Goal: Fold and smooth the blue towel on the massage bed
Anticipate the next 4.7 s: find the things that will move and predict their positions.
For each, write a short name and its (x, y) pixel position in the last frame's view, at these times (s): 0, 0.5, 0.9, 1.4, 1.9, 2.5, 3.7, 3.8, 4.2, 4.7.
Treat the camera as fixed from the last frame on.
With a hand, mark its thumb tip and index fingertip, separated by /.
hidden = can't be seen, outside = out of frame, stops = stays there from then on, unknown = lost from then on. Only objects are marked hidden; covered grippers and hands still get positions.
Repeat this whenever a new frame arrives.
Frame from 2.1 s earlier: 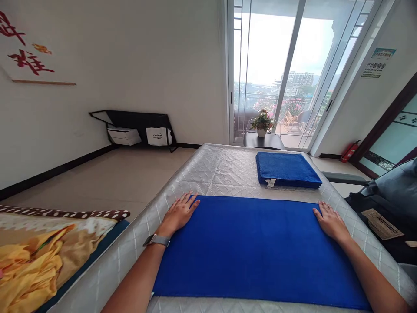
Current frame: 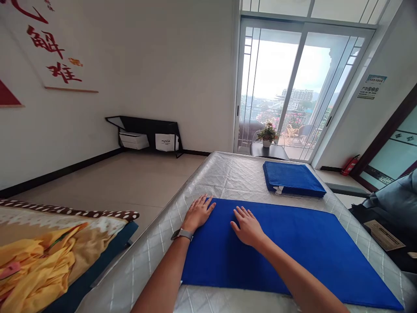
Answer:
right hand: (230, 222)/(233, 209) (245, 216)/(250, 204) (303, 218)/(307, 210) (323, 220)/(328, 214) (323, 220)/(328, 214) (266, 217)/(265, 207) (253, 211)/(256, 201) (262, 210)/(265, 201) (303, 213)/(305, 206) (319, 215)/(322, 209)

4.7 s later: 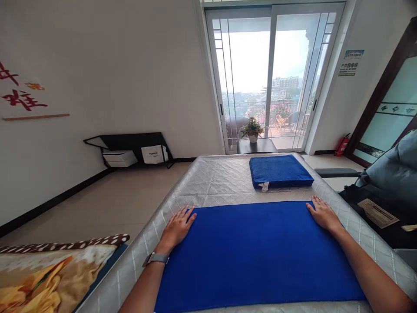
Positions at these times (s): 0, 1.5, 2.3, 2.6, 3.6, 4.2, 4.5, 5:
right hand: (308, 205)/(311, 197) (195, 226)/(199, 212) (196, 226)/(201, 211) (196, 226)/(201, 212) (259, 213)/(263, 201) (310, 207)/(311, 198) stops

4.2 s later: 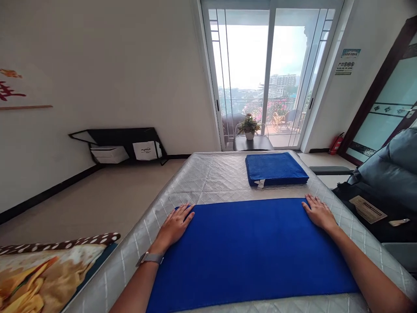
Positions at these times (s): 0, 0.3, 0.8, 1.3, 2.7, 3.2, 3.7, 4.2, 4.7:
right hand: (304, 205)/(306, 196) (304, 205)/(306, 197) (307, 203)/(308, 195) (191, 243)/(201, 220) (311, 219)/(316, 209) (311, 220)/(317, 209) (247, 234)/(250, 216) (162, 281)/(182, 245) (244, 260)/(250, 234)

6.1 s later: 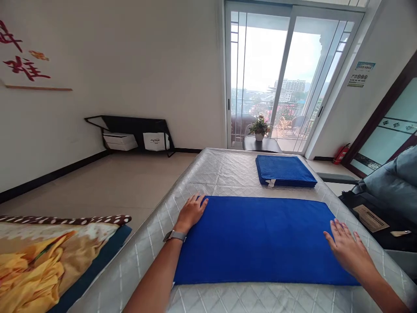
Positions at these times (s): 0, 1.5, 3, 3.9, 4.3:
left hand: (207, 201)/(206, 195) (203, 201)/(202, 197) (201, 200)/(202, 196) (197, 199)/(200, 198) (197, 197)/(200, 195)
right hand: (327, 239)/(324, 228) (304, 209)/(305, 201) (314, 209)/(316, 202) stops

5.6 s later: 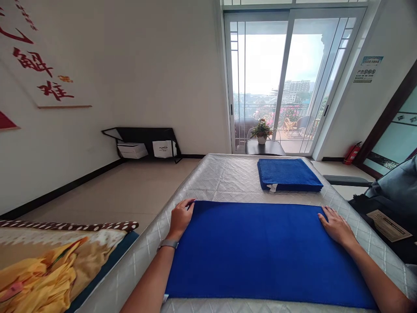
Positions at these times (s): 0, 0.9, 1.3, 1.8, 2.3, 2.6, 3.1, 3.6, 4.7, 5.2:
left hand: (194, 203)/(196, 200) (199, 208)/(200, 203) (191, 210)/(197, 202) (189, 208)/(196, 201) (187, 211)/(196, 201) stops
right hand: (321, 215)/(322, 208) (320, 215)/(323, 208) (321, 215)/(322, 208) (321, 215)/(316, 212) (205, 220)/(206, 208) (188, 220)/(193, 207) (214, 215)/(222, 204) (258, 212)/(265, 202) (321, 214)/(325, 206) (323, 213)/(326, 205)

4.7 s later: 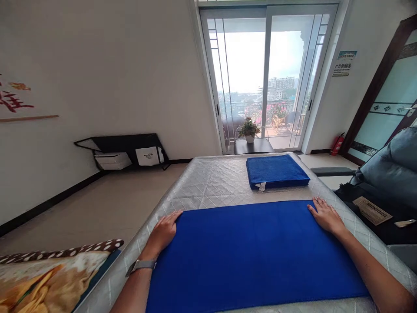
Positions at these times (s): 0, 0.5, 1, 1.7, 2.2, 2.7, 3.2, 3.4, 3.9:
left hand: (173, 222)/(182, 212) (173, 222)/(184, 212) (184, 220)/(184, 211) (184, 220)/(185, 211) (185, 220)/(185, 211) (189, 221)/(185, 212) stops
right hand: (309, 207)/(314, 199) (311, 206)/(314, 198) (223, 220)/(227, 207) (239, 217)/(244, 205) (306, 208)/(310, 200) (309, 209)/(311, 200) (305, 209)/(305, 199) (247, 225)/(251, 211) (210, 256)/(221, 231)

